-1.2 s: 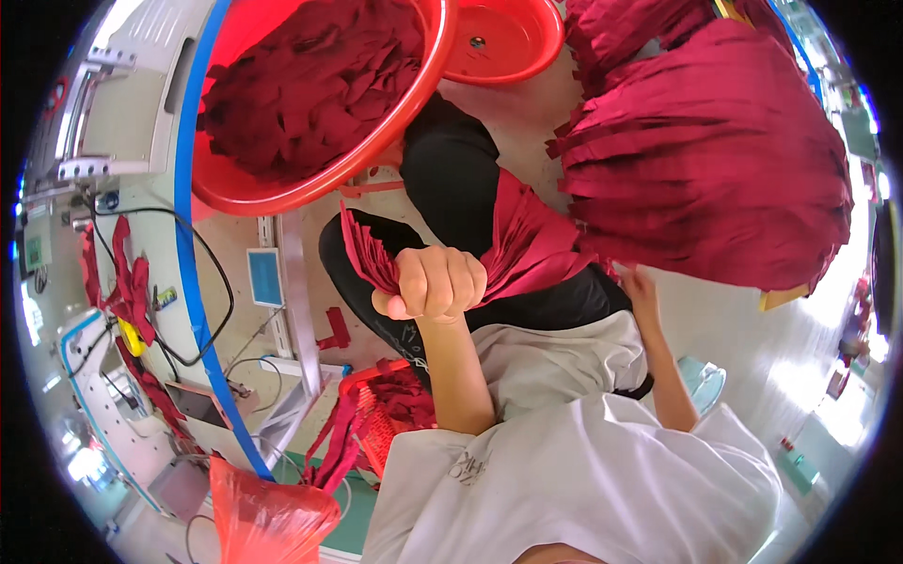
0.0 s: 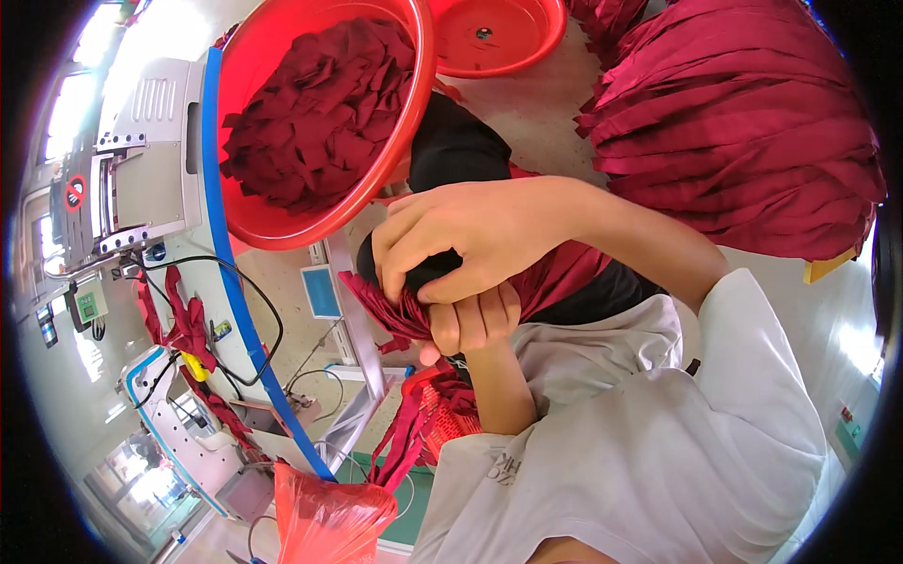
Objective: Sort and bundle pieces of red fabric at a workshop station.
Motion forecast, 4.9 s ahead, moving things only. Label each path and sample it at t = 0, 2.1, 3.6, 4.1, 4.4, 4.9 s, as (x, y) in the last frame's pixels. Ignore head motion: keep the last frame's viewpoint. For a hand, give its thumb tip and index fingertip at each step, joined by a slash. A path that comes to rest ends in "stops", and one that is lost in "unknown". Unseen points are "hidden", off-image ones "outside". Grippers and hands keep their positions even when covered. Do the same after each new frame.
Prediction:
bundle of dark red fabric strips: (553, 275) (533, 244) hidden (489, 256) (486, 273) (482, 280)
long dark red fabric strip: hidden hidden hidden hidden (392, 90) (368, 145)
left hand: (419, 370)/(447, 341) (430, 242)/(449, 267) unknown
right hand: (429, 292)/(405, 294) (393, 202)/(366, 166) (423, 97)/(419, 85) (415, 111)/(416, 103) (391, 94)/(401, 89) unknown

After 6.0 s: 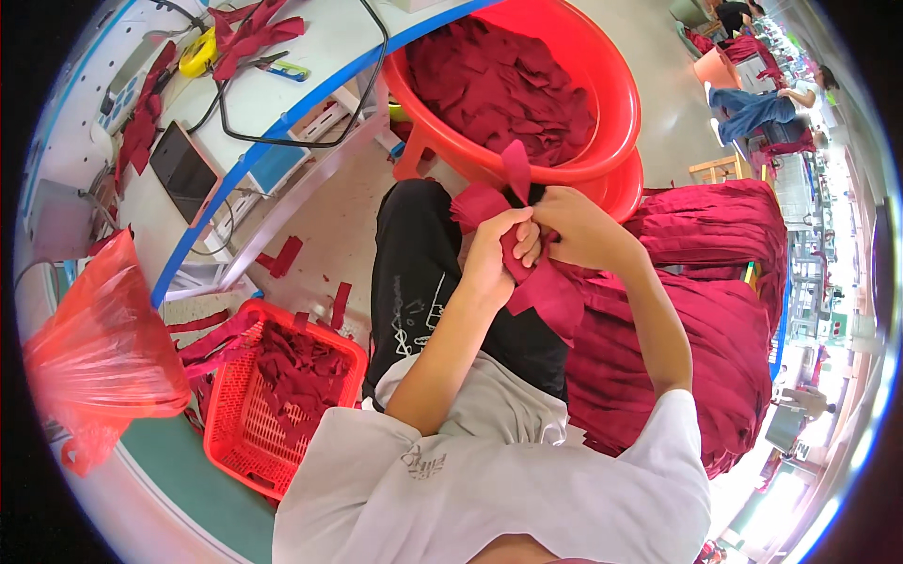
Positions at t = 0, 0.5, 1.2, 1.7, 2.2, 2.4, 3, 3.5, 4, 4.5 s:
bundle of dark red fabric strips: (547, 293) (552, 290) (551, 281) (556, 283) (553, 278) (561, 293) (571, 303) (546, 296) (576, 322) (586, 311)
long dark red fabric strip: (518, 172) (571, 250) (540, 214) (525, 194) (566, 227) (594, 255) (696, 287) (716, 272) (699, 329) (611, 442)
left hand: (524, 209)/(516, 235) (519, 207)/(511, 232) (524, 207)/(550, 217) (549, 217)/(562, 218) (512, 205)/(528, 241) (539, 219)/(538, 258) (554, 212)/(547, 257) (489, 188)/(482, 230) (585, 242)/(568, 278) (602, 228)/(584, 260)
right hand: (550, 241)/(531, 230) (623, 381)/(639, 368) (561, 221)/(557, 233) (553, 226)/(553, 235) (572, 287)/(584, 285) (593, 308)/(599, 302) (774, 329)/(784, 341) (777, 300)/(780, 305) (756, 409)/(760, 407) outside

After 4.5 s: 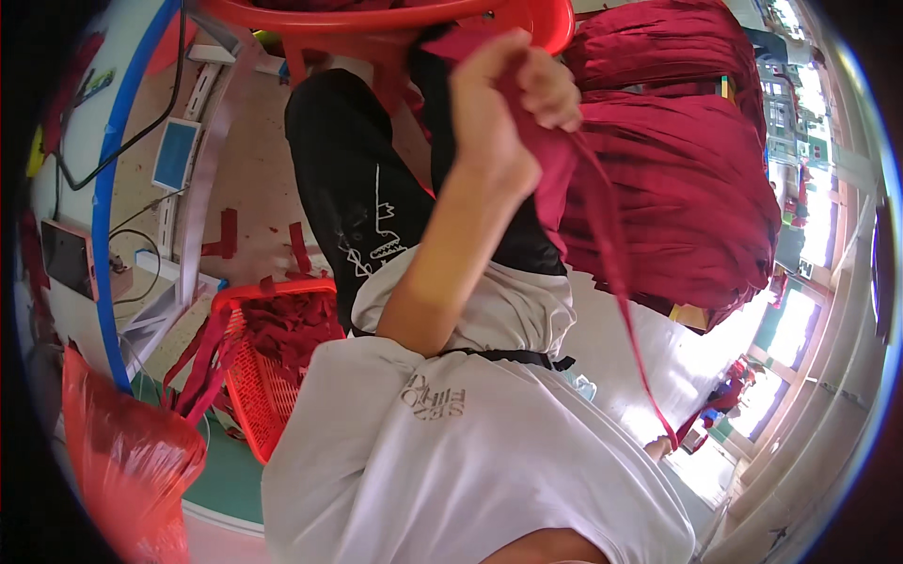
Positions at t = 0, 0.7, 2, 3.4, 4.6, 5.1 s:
bundle of dark red fabric strips: (550, 162) (516, 159) (518, 164) (491, 135) stops
long dark red fabric strip: hidden hidden hidden outside (456, 6) (444, 14)
left hand: (537, 48)/(526, 96) (528, 65)/(503, 119) (442, 67)/(492, 73) (336, 61)/(354, 111) (407, 54)/(453, 48) (441, 40)/(497, 47)
right hand: (651, 422)/(647, 425) (507, 192)/(494, 129) (427, 159)/(420, 133) outside (491, 77)/(489, 68) (525, 74)/(540, 85)

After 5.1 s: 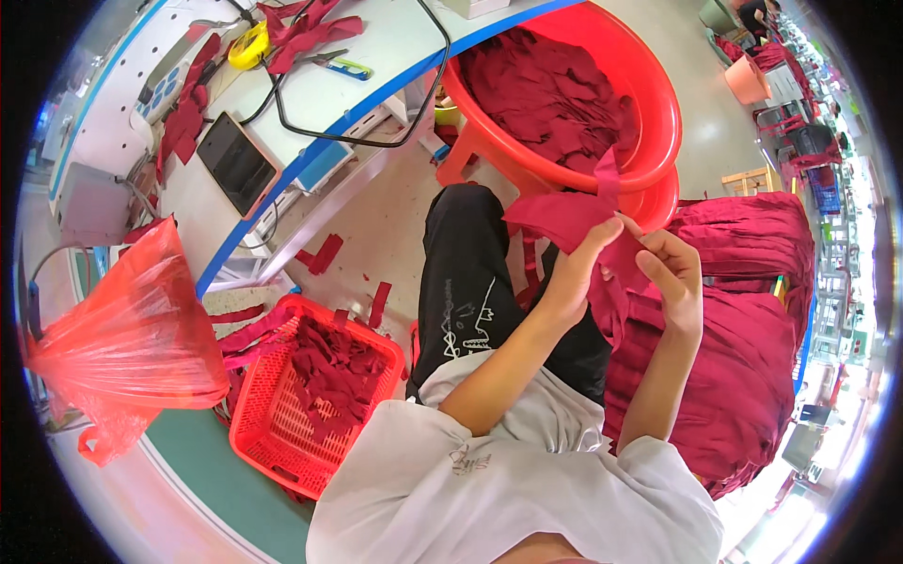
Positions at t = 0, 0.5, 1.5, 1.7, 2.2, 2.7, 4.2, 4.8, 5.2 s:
bundle of dark red fabric strips: (607, 289) (613, 282) (612, 288) (604, 289) (603, 286) (599, 282) (599, 244) (613, 274) (616, 280)
long dark red fabric strip: hidden hidden hidden hidden (579, 159) (711, 319) (605, 212) (626, 267) (634, 276)
left hand: (603, 216)/(631, 232) (603, 223)/(635, 245) (558, 195)/(556, 225) (547, 195)/(546, 226) (549, 201)/(550, 232) (546, 196)/(548, 225) (640, 265)/(638, 228) (622, 235)/(643, 246) (620, 242)/(646, 251)
right hand: (640, 255)/(645, 265) (623, 287)/(631, 290) (603, 389)/(601, 390) (636, 227)/(635, 225) (593, 156)/(590, 155) unknown

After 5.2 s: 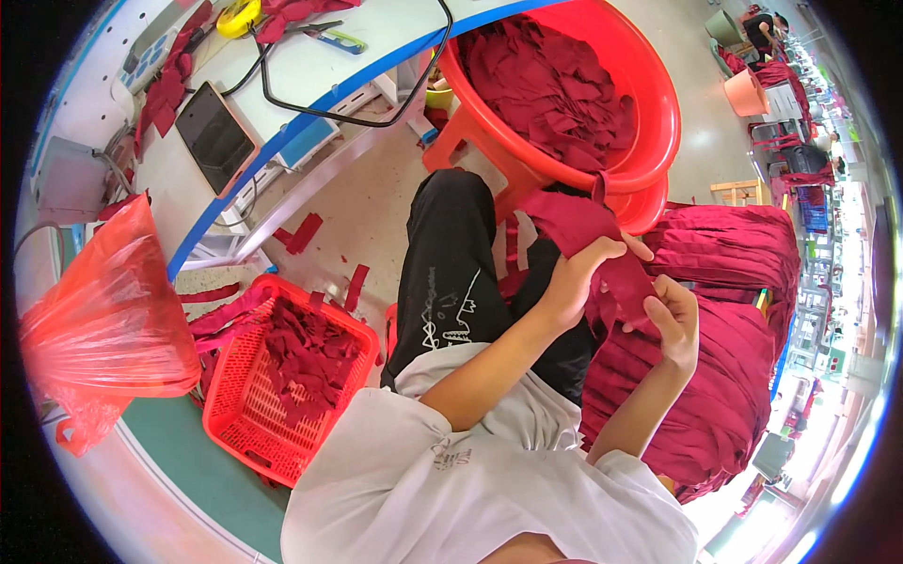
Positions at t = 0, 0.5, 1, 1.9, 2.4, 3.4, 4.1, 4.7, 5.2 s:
bundle of dark red fabric strips: (607, 282) (601, 297) (595, 307) (609, 310) (584, 404) (631, 404) (604, 406) (611, 398) (612, 389)
long dark red fabric strip: (625, 279) (630, 297) (695, 339) (601, 364) hidden hidden hidden hidden hidden
left hand: (614, 244)/(639, 255) (599, 239)/(595, 263) (570, 219)/(563, 246) (550, 205)/(532, 231) (606, 480)/(550, 441) (587, 409)/(554, 385) (530, 388)/(516, 376) (541, 379)/(523, 390) (543, 414)/(516, 410)
right hand: (644, 299)/(652, 313) (631, 340)/(640, 323) (744, 417)/(747, 426) (595, 381)/(592, 383) (578, 439)/(506, 400) (635, 331)/(655, 320) (596, 316)/(606, 298) (593, 316)/(617, 296) (591, 317)/(603, 300)

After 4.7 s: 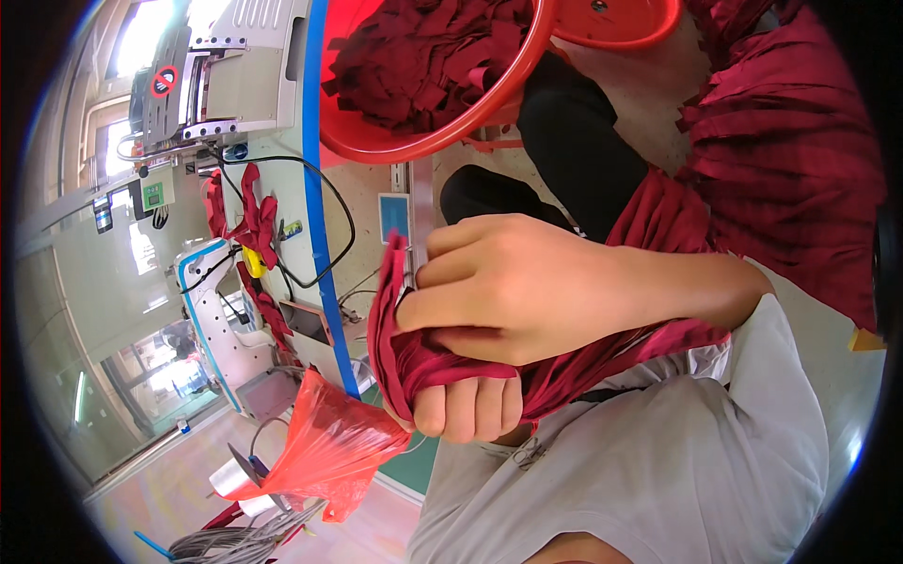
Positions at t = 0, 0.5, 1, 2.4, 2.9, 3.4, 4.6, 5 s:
bundle of dark red fabric strips: (593, 360) (597, 334) (596, 315) (690, 173) (773, 281) hidden (818, 111) (830, 114)
left hand: (388, 408)/(430, 404) (415, 427)/(441, 417) (425, 427)/(447, 410) unknown
right hand: (443, 324)/(412, 315) (436, 330)/(432, 311) (461, 253)/(452, 235) (827, 409)/(845, 401) (787, 433)/(794, 435) unknown

